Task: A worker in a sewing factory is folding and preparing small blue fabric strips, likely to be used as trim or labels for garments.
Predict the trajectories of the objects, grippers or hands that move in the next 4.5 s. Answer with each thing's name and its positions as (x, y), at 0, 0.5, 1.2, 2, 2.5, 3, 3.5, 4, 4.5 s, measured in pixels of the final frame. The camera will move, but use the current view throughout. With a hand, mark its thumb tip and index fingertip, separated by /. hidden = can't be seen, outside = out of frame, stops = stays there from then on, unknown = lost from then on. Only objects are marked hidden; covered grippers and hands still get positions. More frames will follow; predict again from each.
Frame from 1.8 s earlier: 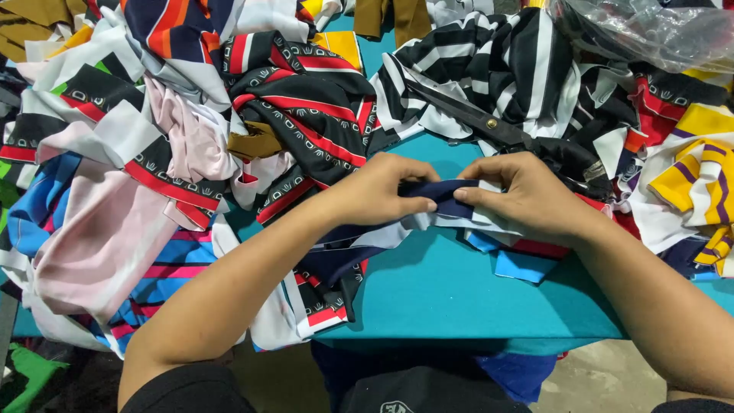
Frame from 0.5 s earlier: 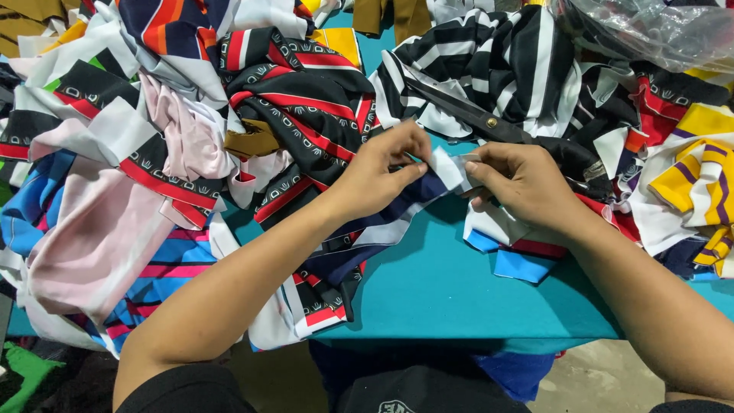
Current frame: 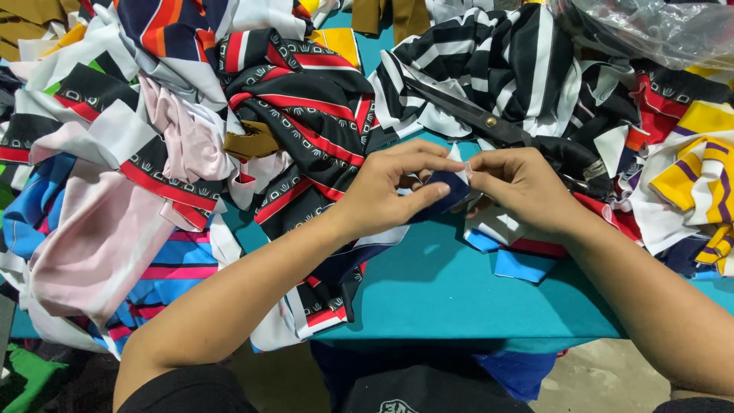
navy fabric strip with white edges: (396, 223) (407, 227) (404, 228) (503, 187) (458, 221) (469, 217) (550, 210) (546, 210) (553, 212)
left hand: (445, 183)/(461, 162) (446, 199)/(472, 172) (450, 197)/(460, 152) (383, 196)/(397, 199) (352, 233)/(346, 228) (425, 240)/(424, 230) (524, 214)/(534, 206) (544, 201)/(554, 170) (546, 200)/(555, 182)
right hand: (456, 176)/(447, 182) (472, 173)/(459, 186) (461, 198)/(450, 197) (631, 168)/(630, 174) (564, 205)/(566, 216) (603, 276)/(599, 227) (685, 220)/(688, 273) (655, 241)/(674, 224) (644, 236)/(649, 209)

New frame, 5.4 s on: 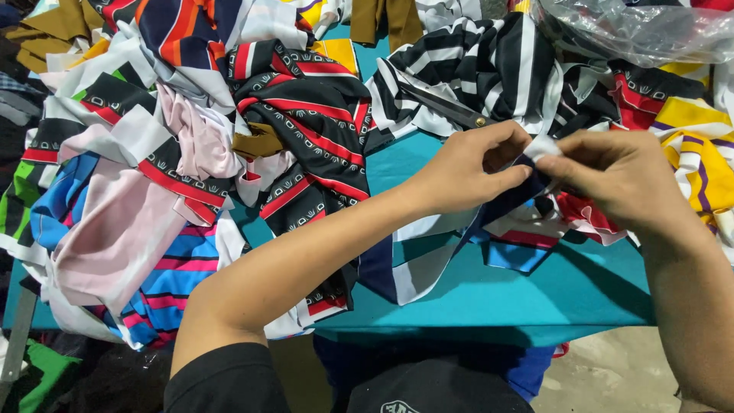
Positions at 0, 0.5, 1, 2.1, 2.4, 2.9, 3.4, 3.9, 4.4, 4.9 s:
navy fabric strip with white edges: (442, 239) (473, 182) (502, 176) (484, 159) (484, 163) (505, 146) (509, 159) (432, 198) (411, 210) (443, 191)
left hand: (527, 172)/(530, 162) (487, 199)/(483, 156) (432, 279)/(444, 234) (376, 200)/(379, 188) (381, 203)/(364, 210) (403, 204)/(405, 185) (408, 220)/(413, 215) (405, 214)/(408, 210) (393, 198)/(399, 188) (388, 213)/(408, 206)
right hand: (539, 169)/(537, 161) (557, 125)/(563, 119) (585, 108)/(595, 101) (591, 116)/(605, 110) (586, 120)/(597, 115) (609, 101)/(618, 103) (607, 100)/(617, 104) (450, 171)/(450, 170) (415, 201)/(412, 197) (472, 210)/(482, 181)

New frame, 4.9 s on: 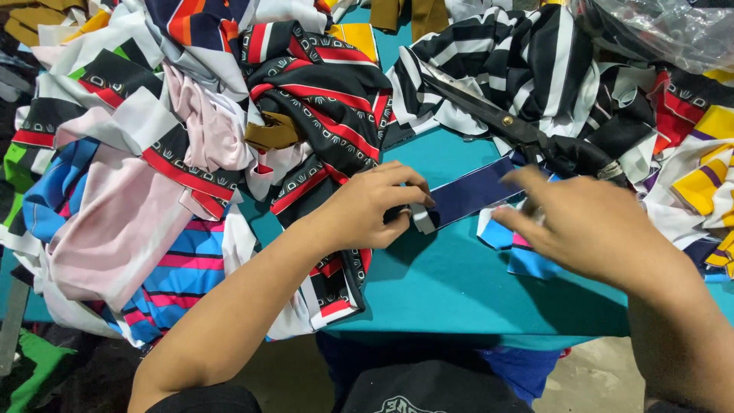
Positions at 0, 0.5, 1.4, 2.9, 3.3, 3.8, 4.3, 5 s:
navy fabric strip with white edges: (468, 194) (468, 193) (463, 196) (444, 214) (438, 205) (435, 202) (438, 200) (440, 194)
left hand: (408, 214)/(429, 207) (401, 188)/(424, 185) (401, 204)/(418, 210) (431, 216)/(436, 201) (439, 220)/(431, 221) (449, 208)/(454, 191) (436, 199)/(448, 200) (431, 191)/(447, 182)
right hand: (498, 215)/(508, 184) (547, 143)/(562, 171) (505, 175)/(511, 170) (459, 199)/(461, 192) (453, 199)/(452, 191) (450, 197)/(445, 198) (445, 192)/(446, 184) (454, 190)/(446, 176)

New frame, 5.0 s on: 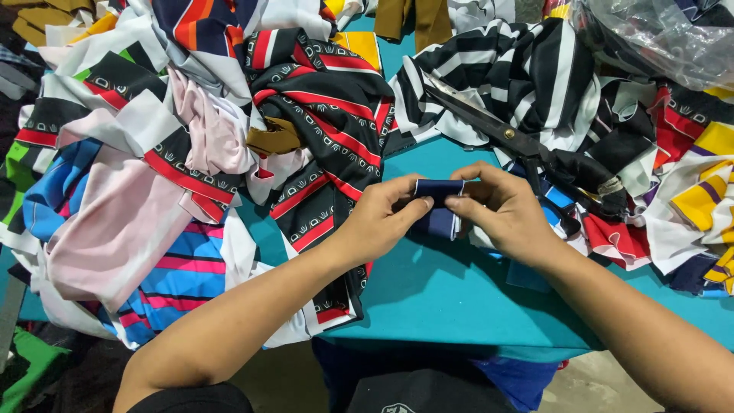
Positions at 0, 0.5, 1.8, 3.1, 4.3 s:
navy fabric strip with white edges: (438, 204) (437, 212) (438, 215) (439, 204) (713, 37)
left hand: (429, 200)/(445, 192) (427, 197)/(440, 193) (433, 207)/(435, 196) (439, 215)/(438, 193) (513, 220)/(528, 212)
right hand: (452, 201)/(445, 186) (449, 203)/(437, 192) (459, 205)/(438, 191) (449, 212)/(443, 190) (722, 53)/(723, 51)

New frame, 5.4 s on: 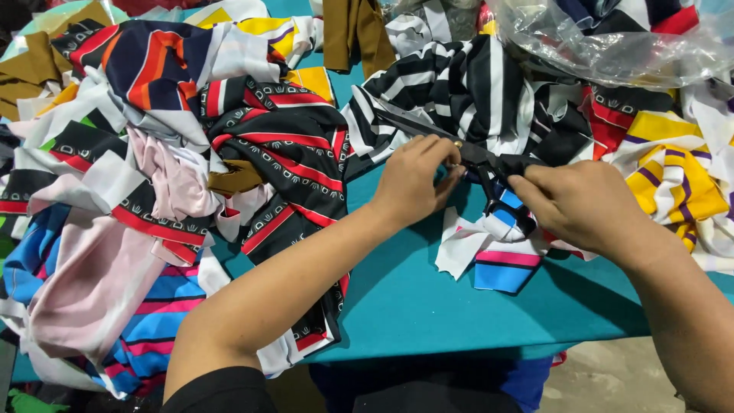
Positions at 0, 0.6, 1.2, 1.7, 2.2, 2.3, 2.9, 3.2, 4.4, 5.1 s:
large black scissors: (464, 148) (457, 146) (456, 157) (493, 112) (491, 117) (486, 119) (477, 135) (499, 116) (495, 129) (495, 129)
blue, pink and white striped fabric piece: (505, 259) (505, 259) (505, 259) (505, 259) (505, 259) (505, 259) (505, 259) (509, 256) (405, 265) (411, 238)
white fabric scrap: (473, 239) (466, 246) (477, 252) (484, 235) (499, 206) (513, 204) hidden hidden (535, 214) (535, 214)
left hand: (461, 166)/(456, 162) (479, 244)/(479, 226) (455, 268)/(457, 264) (463, 258)/(448, 233) (488, 211)/(489, 215) (495, 207)/(510, 204) (489, 220)/(508, 210) (506, 269)/(517, 228) (377, 252)/(372, 245) (400, 204)/(400, 197)
right hand: (515, 185)/(543, 202) (489, 165)/(483, 144) (475, 187)/(451, 165) (509, 156)/(499, 134) (506, 154)/(496, 137) (501, 154)/(488, 141) (503, 156)/(484, 147) (514, 139)/(498, 133) (417, 273)/(398, 210) (421, 235)/(412, 205)

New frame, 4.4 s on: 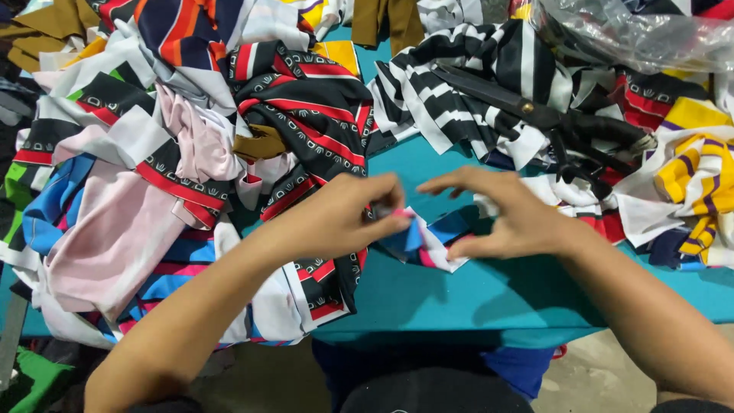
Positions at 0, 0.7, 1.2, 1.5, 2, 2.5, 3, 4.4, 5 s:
blue, pink and white striped fabric piece: (430, 239) (432, 217) (426, 229) (425, 232) (428, 230) (428, 229) (429, 232) (431, 223) (431, 227)
left hand: (404, 224)/(398, 218) (424, 181)/(424, 175) (432, 186)/(437, 187) (434, 189)/(440, 189) (435, 191)/(440, 189) (433, 194)/(436, 192) (436, 196)/(436, 194) (434, 183)/(439, 187) (437, 175)/(443, 178)
right hand: (442, 247)/(426, 184) (442, 214)/(435, 183) (443, 200)/(438, 190) (441, 199)/(437, 192) (439, 202)/(437, 193) (439, 205)/(436, 199) (442, 207)/(438, 201) (445, 192)/(444, 190) (431, 218)/(428, 219)

